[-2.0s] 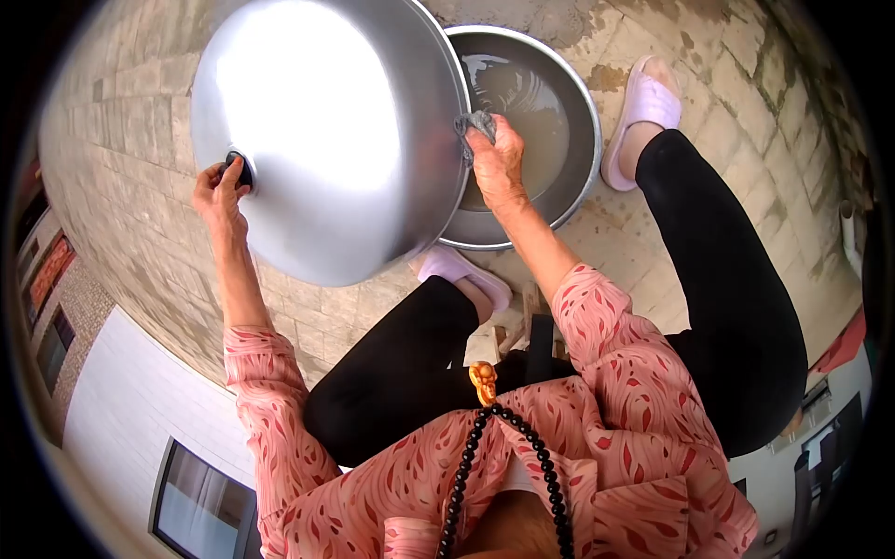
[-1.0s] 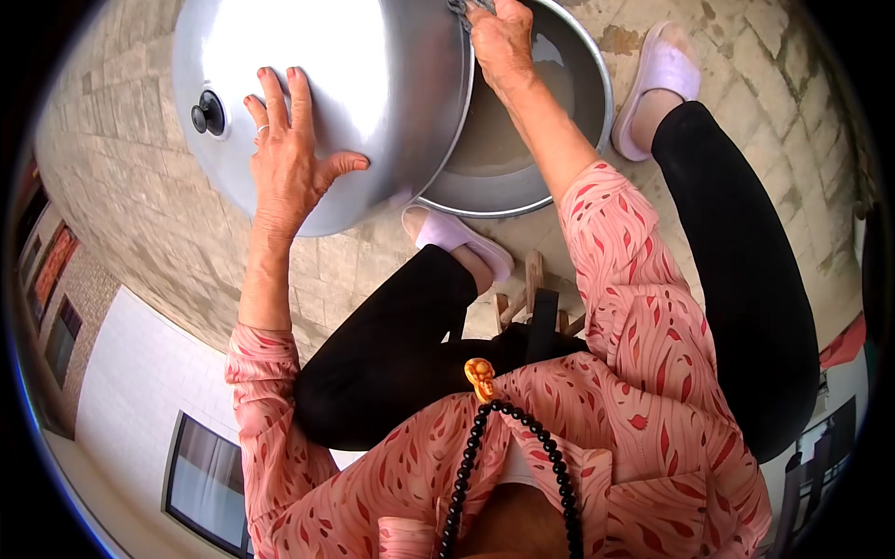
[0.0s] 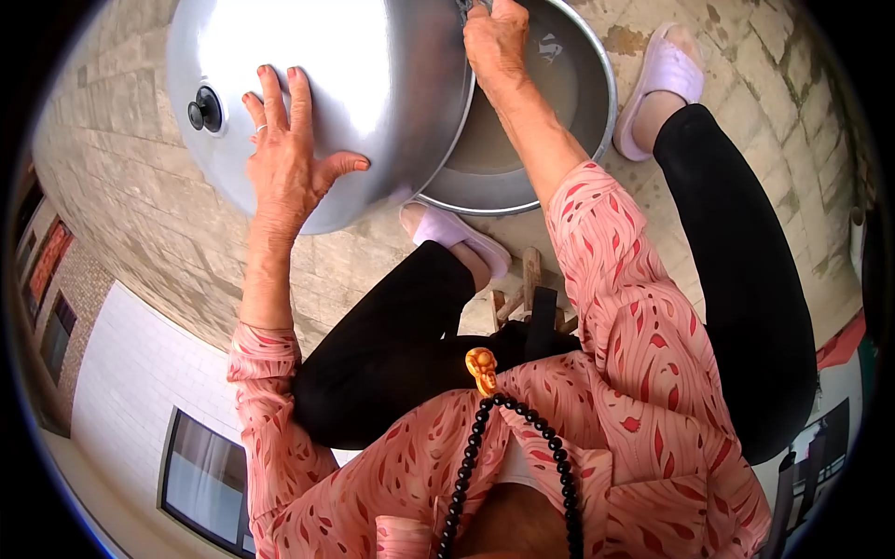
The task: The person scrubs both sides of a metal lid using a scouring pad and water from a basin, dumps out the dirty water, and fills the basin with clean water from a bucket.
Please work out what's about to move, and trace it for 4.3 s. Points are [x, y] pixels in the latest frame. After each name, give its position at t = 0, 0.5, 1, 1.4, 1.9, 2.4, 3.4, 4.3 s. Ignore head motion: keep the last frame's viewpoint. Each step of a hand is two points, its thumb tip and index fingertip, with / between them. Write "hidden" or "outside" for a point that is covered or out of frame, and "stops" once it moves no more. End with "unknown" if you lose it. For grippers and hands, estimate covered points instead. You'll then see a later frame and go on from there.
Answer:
large domed metal lid with black knob: [319, 84] [309, 80] [285, 78] [292, 77] [302, 76] [275, 89] [242, 120] [241, 130]
gray scouring pad: [474, 6] [531, 80] outside outside [406, 63] [317, 113] outside outside
left hand: [366, 164]/[297, 70] [353, 188]/[281, 108] [351, 192]/[284, 111] unknown
right hand: [471, 3]/outside [530, 77]/[533, 67] [404, 9]/outside outside [397, 77]/[407, 18] [331, 91]/[305, 85] outside outside

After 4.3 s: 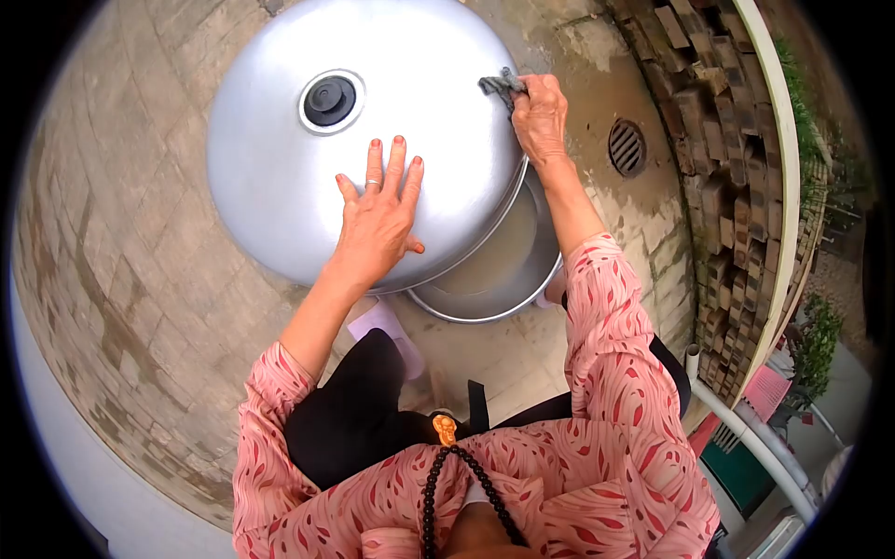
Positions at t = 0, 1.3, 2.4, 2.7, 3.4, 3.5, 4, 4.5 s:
large domed metal lid with black knob: [369, 140] [341, 137] [388, 141] [408, 138] [454, 143] [447, 145] [439, 148] [435, 148]
gray scouring pad: [502, 87] [356, 16] [530, 181] [512, 191] [504, 223] [541, 190] [535, 149] [530, 140]
left hand: [411, 247]/[415, 163] [411, 241]/[411, 166] [350, 125]/[316, 96] [341, 91]/[330, 90] [415, 237]/[422, 138] [404, 250]/[422, 148] [395, 245]/[419, 146] [395, 254]/[409, 147]
right hand: [516, 93]/[512, 81] [369, 12]/[366, 10] [536, 179]/[528, 183] [520, 196]/[514, 195] [508, 217]/[504, 214] [540, 191]/[538, 183] [532, 158]/[539, 156] [529, 150]/[539, 149]

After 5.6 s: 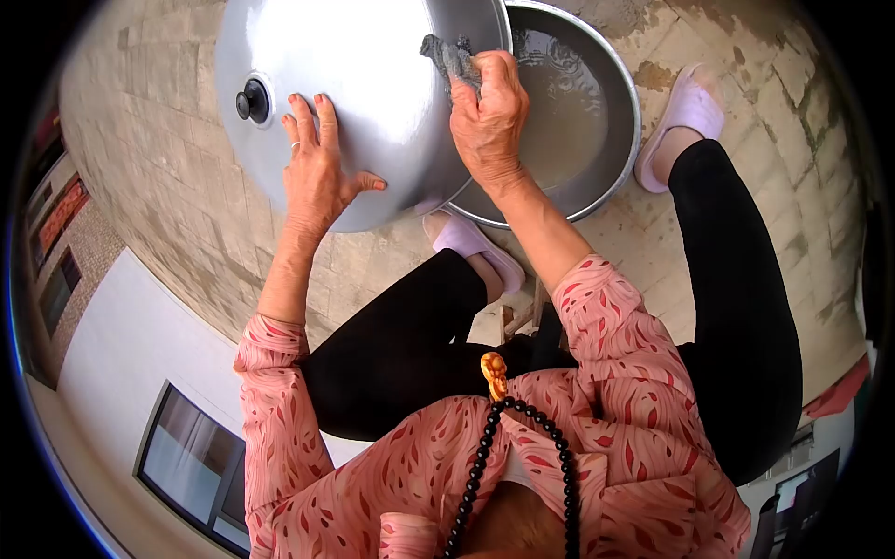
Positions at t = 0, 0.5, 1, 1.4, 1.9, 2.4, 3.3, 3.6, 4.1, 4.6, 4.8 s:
large domed metal lid with black knob: [362, 84] [365, 91] [360, 94] [359, 78] [359, 101] [351, 106] [353, 110] [358, 102] [353, 99] stops
gray scouring pad: [452, 60] [548, 94] [448, 69] [516, 31] [505, 127] [487, 44] [440, 68] [464, 108] [492, 98] [492, 87] [452, 7]
left hand: [378, 187]/[322, 98] [380, 181]/[322, 96] [380, 182]/[322, 94] [384, 182]/[319, 97] [309, 150]/[270, 139] [395, 204]/[341, 117] [395, 204]/[341, 118] [400, 207]/[340, 119] [398, 206]/[340, 117] [392, 207]/[339, 119] unknown
right hand: [458, 78]/[472, 76] [545, 106]/[557, 96] [449, 82]/[464, 66] [507, 31]/[509, 28] [496, 126]/[503, 117] [487, 62]/[491, 46] [452, 81]/[455, 61] [469, 123]/[474, 103] [497, 115]/[499, 92] [498, 93]/[500, 78] [466, 24]/[462, 5]

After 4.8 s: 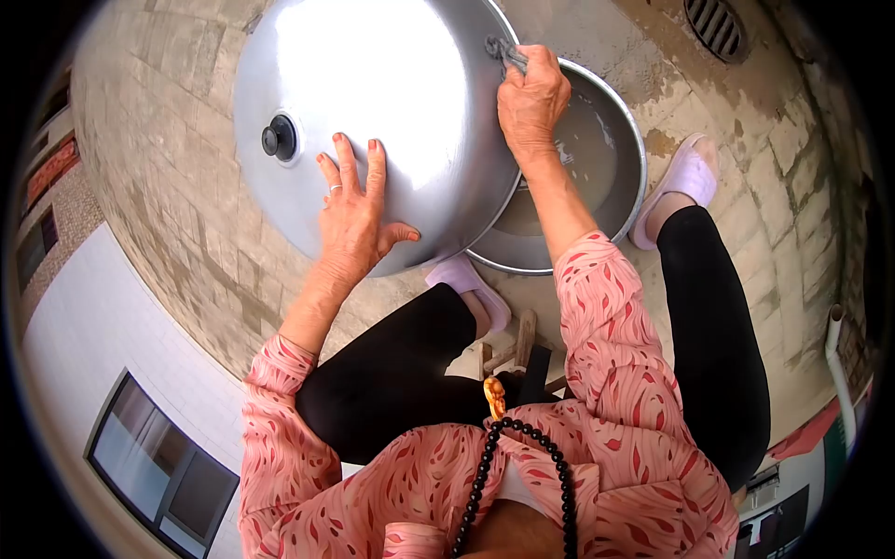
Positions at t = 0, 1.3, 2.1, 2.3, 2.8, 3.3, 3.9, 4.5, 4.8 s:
large domed metal lid with black knob: [384, 124] [360, 113] [371, 108] [375, 112] [381, 111] [374, 104] [316, 126] [304, 137] [299, 143]
gray scouring pad: [505, 55] outside [516, 102] [515, 130] [506, 98] [544, 148] [325, 96] [313, 13] [293, 91]
right hand: [513, 74]/[515, 56] outside [514, 101]/[524, 96] [518, 130]/[526, 124] [494, 111]/[510, 96] [546, 143]/[554, 131] [336, 91]/[316, 80] [317, 14]/[304, 2] [307, 84]/[277, 85]

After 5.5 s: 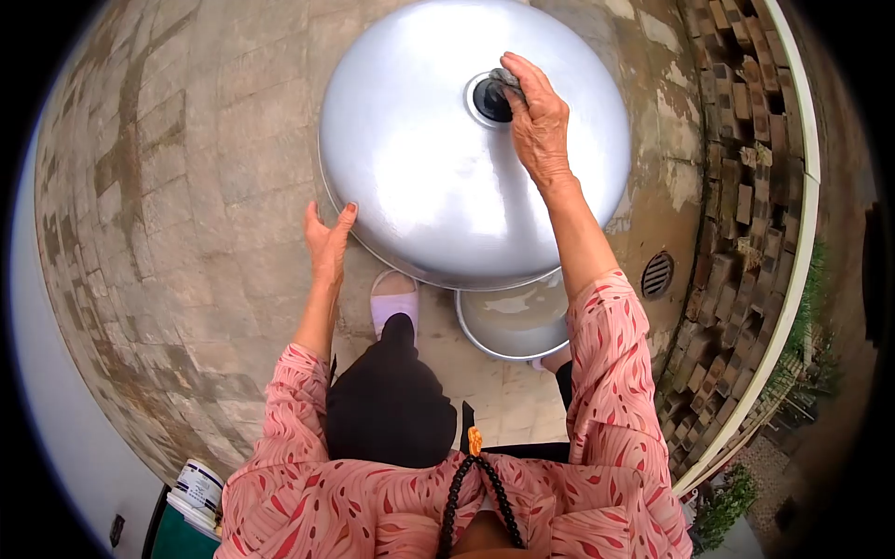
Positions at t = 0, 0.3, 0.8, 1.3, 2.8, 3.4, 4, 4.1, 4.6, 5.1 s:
large domed metal lid with black knob: [473, 143] [471, 147] [472, 145] [476, 148] [466, 154] [466, 152] [468, 152] [469, 151] [467, 141] [483, 123]
gray scouring pad: [505, 81] [507, 73] [501, 141] [501, 141] [474, 80] [477, 102] [525, 139] [544, 153] [561, 284] [654, 253]
left hand: [351, 206]/[314, 200] [350, 204]/[334, 207] [351, 208]/[340, 210] [355, 208]/[341, 212] [348, 207]/[337, 211] [348, 205]/[335, 210] [329, 206]/[346, 206] [327, 209]/[347, 207] [329, 214]/[348, 208] [250, 156]/[270, 145]
right hand: [506, 90]/[504, 61] [511, 76]/[508, 64] [510, 161]/[507, 130] [520, 154]/[509, 129] [489, 70]/[472, 72] [475, 134]/[461, 125] [540, 151]/[530, 132] [562, 167]/[556, 150] [573, 270]/[564, 256] [675, 227]/[668, 205]

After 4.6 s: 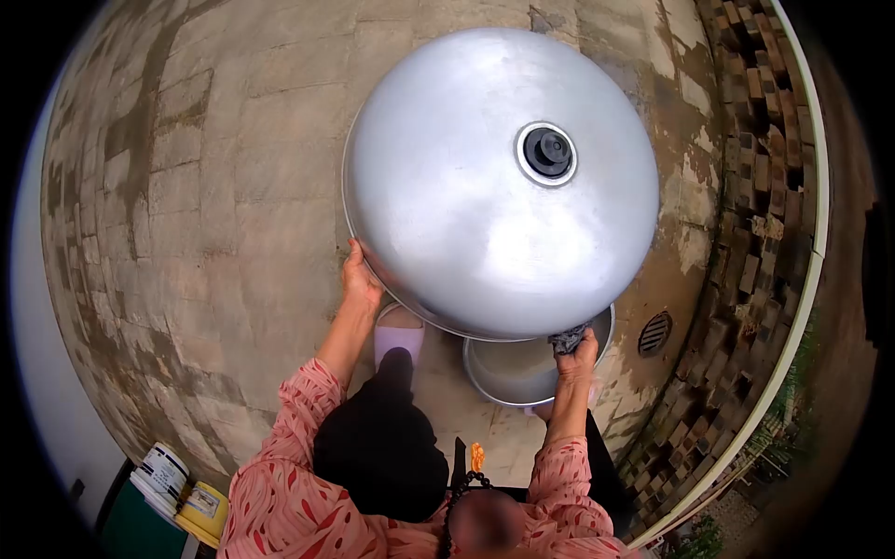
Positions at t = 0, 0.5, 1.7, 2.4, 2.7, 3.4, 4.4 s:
large domed metal lid with black knob: [501, 184] [548, 190] hidden outside outside [210, 20] [195, 67]
gray scouring pad: [568, 338] [677, 336] hidden [758, 57] [648, 204] [547, 302] [532, 302]
left hand: [349, 236]/[368, 231] [280, 165]/[304, 156] unknown
right hand: [582, 325]/[575, 311] [699, 314]/[698, 295] unknown

